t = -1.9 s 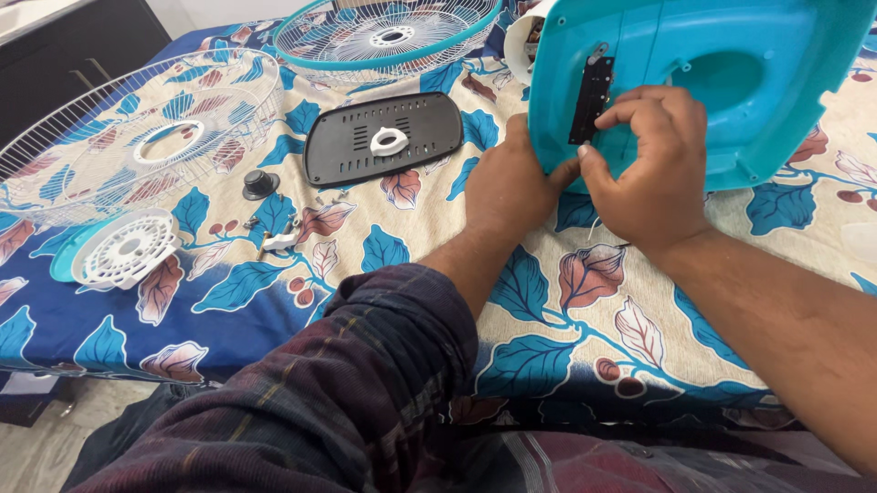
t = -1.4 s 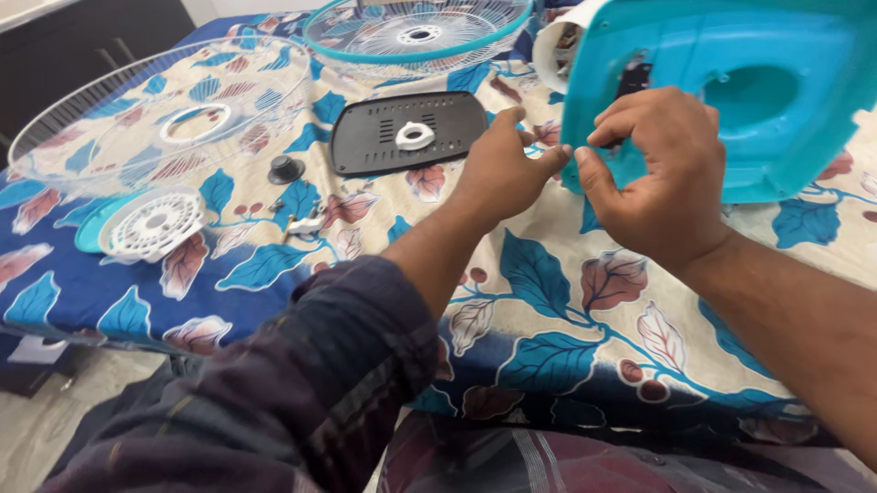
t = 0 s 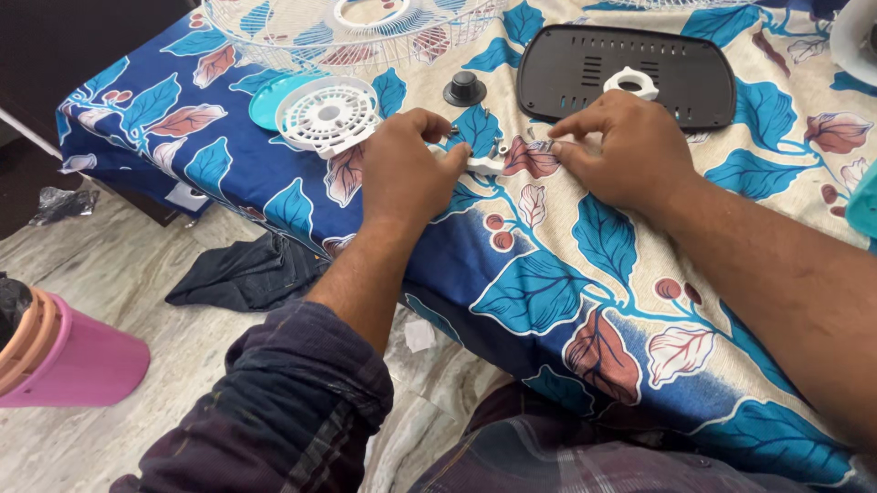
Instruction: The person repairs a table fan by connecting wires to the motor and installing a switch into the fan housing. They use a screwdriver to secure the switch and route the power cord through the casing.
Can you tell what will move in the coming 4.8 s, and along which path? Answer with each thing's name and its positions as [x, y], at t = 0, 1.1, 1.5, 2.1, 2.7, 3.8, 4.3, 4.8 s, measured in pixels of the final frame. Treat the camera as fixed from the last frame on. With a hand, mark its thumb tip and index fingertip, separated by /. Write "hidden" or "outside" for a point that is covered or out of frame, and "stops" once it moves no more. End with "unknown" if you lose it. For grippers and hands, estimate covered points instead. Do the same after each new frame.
small metal screw: hidden [434, 141] hidden hidden hidden hidden outside outside
left hand: [460, 149]/[443, 134] [420, 130]/[427, 121] [431, 126]/[439, 113] [547, 157]/[533, 142] [494, 94]/[485, 96] [814, 202]/[803, 197] outside outside
right hand: [561, 151]/[558, 131] [574, 144]/[562, 131] [599, 124]/[580, 110] [626, 112]/[613, 100] [614, 113]/[608, 107] [855, 332]/[850, 294] outside outside

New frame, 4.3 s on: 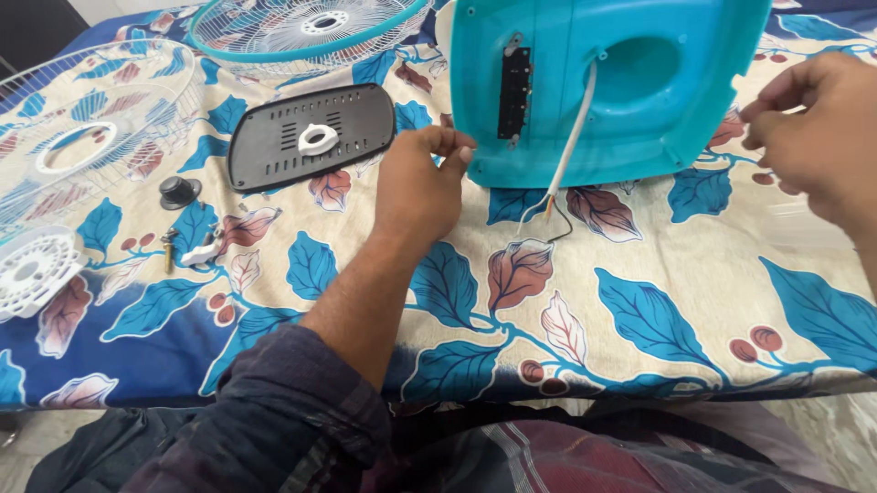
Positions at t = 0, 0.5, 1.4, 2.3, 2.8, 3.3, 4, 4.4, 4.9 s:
yellow-handled screwdriver: hidden hidden [727, 57] [624, 173] [621, 175] [599, 181] [596, 177] [594, 177] [569, 191]
small metal screw: [473, 148] [481, 155] [520, 139] stops
left hand: [468, 150]/[468, 147] [475, 162]/[475, 152] [512, 148]/[505, 140] [516, 158]/[513, 150] [528, 154]/[512, 149] [521, 153]/[507, 144] stops
right hand: [749, 129]/[761, 102] [696, 145]/[717, 134] [659, 80]/[659, 62] [584, 148]/[603, 156] [576, 150]/[595, 155] [561, 174]/[571, 165] [558, 169]/[568, 159] [552, 170]/[567, 158] [530, 189]/[554, 165]

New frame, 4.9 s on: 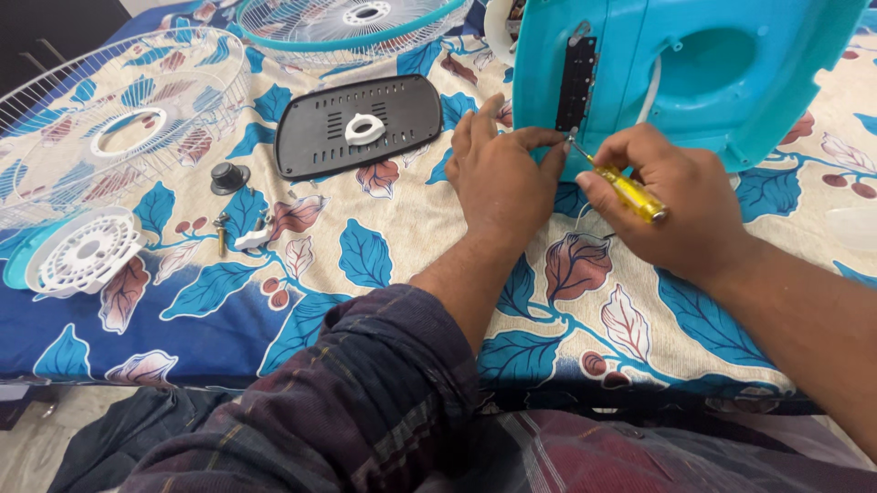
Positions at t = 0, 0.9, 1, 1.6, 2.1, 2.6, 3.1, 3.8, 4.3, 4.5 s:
yellow-handled screwdriver: [623, 188] [574, 204] [574, 201] [570, 224] [572, 216] [573, 213] [575, 205] [571, 208] [573, 212] [577, 203]
left hand: [563, 152]/[555, 138] [612, 236]/[578, 207] [608, 240]/[576, 207] [589, 269]/[572, 228] [580, 263]/[567, 223] [587, 269]/[575, 220] [567, 219]/[573, 244] [565, 212]/[555, 225] [607, 244]/[539, 210] [587, 228]/[549, 213]
right hand: [582, 185]/[607, 161] [566, 221]/[583, 159] [588, 214]/[601, 154] [570, 181]/[552, 201] [579, 185]/[558, 206] [588, 185]/[554, 208] [588, 190]/[563, 207] [576, 186]/[554, 205] [576, 183]/[559, 204] [584, 193]/[547, 207]

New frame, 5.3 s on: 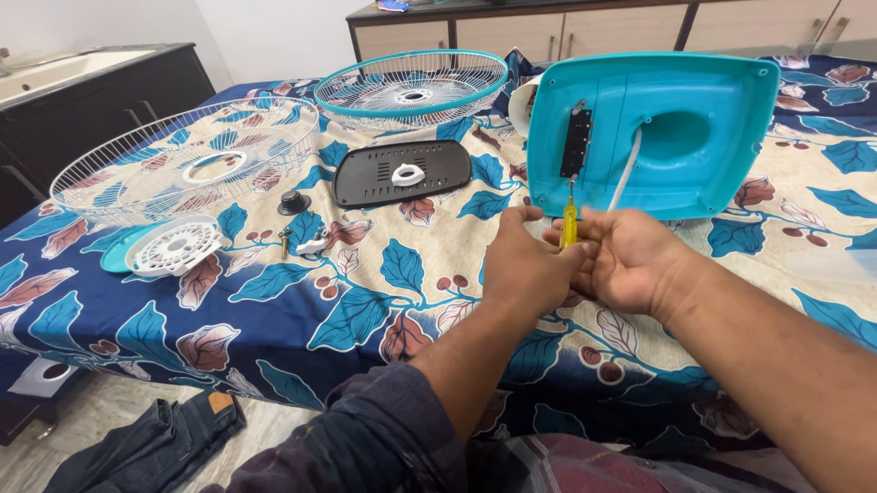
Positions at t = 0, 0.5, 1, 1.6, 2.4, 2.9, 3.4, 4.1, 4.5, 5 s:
yellow-handled screwdriver: [570, 223] [575, 222] [564, 222] [594, 221] [582, 220] [581, 222] [581, 221] [576, 214] [577, 226] [578, 217]
left hand: [585, 251]/[538, 217] [589, 242]/[551, 219] [580, 235]/[533, 206] [544, 177]/[507, 178] [547, 189]/[545, 170] [548, 188]/[546, 172] [546, 188]/[540, 167] [545, 190]/[546, 170] [545, 191]/[544, 168] [547, 189]/[539, 166]
right hand: [589, 209]/[561, 230] [578, 216]/[550, 228] [572, 215]/[559, 228] [581, 205]/[576, 219] [578, 217]/[564, 227] [576, 219]/[564, 228] [577, 217]/[564, 226] [583, 205]/[566, 206] [581, 198]/[570, 212] [573, 200]/[572, 215]

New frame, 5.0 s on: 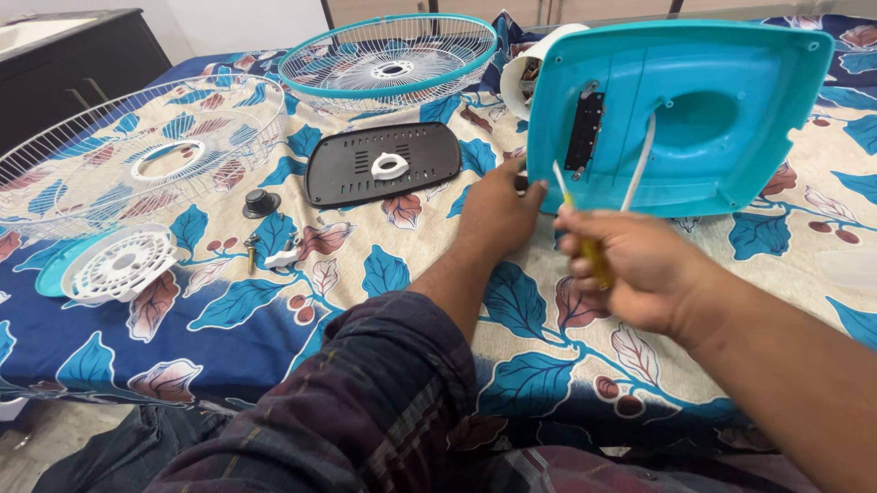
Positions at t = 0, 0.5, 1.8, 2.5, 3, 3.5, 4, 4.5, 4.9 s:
yellow-handled screwdriver: [582, 233] [685, 183] [683, 174] [619, 261] stops
white cable with stripped wires: [640, 164] [638, 175] [653, 175] [643, 173] [655, 162] [664, 164] [670, 158] [628, 208] [613, 202]
left hand: [541, 187]/[531, 159] [550, 168]/[523, 195] [594, 216]/[591, 199] [573, 195]/[567, 189] [577, 204]/[571, 197] [577, 194]/[572, 190] [588, 194]/[581, 192] [532, 161]/[512, 145] [524, 163]/[513, 159]
right hand: [573, 205]/[572, 222] [630, 193]/[644, 208] [637, 190]/[641, 191] [598, 235]/[616, 219] [587, 213]/[590, 197] [599, 213]/[599, 197] [596, 204]/[598, 194] [602, 174]/[603, 178] [592, 167]/[595, 174]

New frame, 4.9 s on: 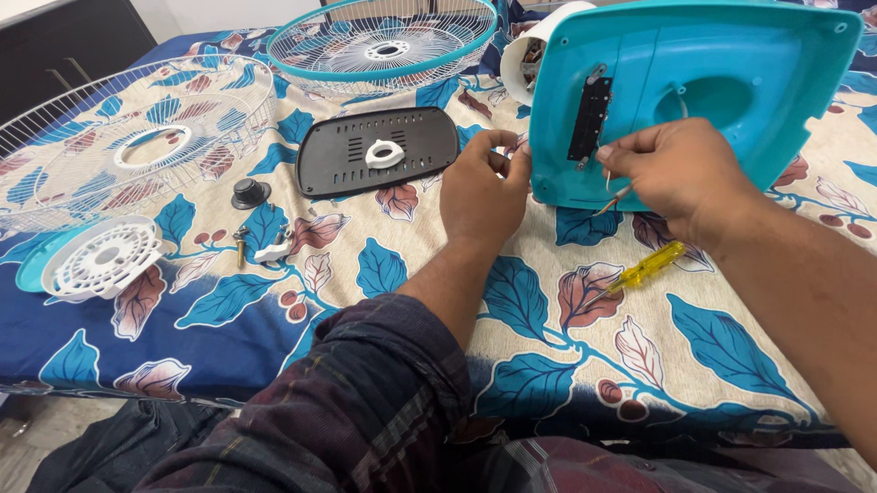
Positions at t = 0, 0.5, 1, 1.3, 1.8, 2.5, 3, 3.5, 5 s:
white cable with stripped wires: [622, 193] [622, 189] [619, 184] [614, 186] [601, 194] [616, 185] [614, 184] [609, 181] [683, 145]
left hand: [527, 151]/[515, 146] [528, 150]/[517, 149] [529, 152]/[521, 148] [531, 153]/[523, 150] [532, 153]/[524, 148] [530, 152]/[524, 149] [533, 152]/[525, 150] [532, 153]/[526, 150] [581, 220]/[582, 191]
right hand: [600, 155]/[603, 162] [602, 150]/[604, 160] [596, 149]/[601, 136] [594, 151]/[596, 135] [593, 144]/[605, 144] [604, 142]/[599, 144] [608, 139]/[599, 142] [599, 139]/[594, 149] [603, 211]/[601, 197]

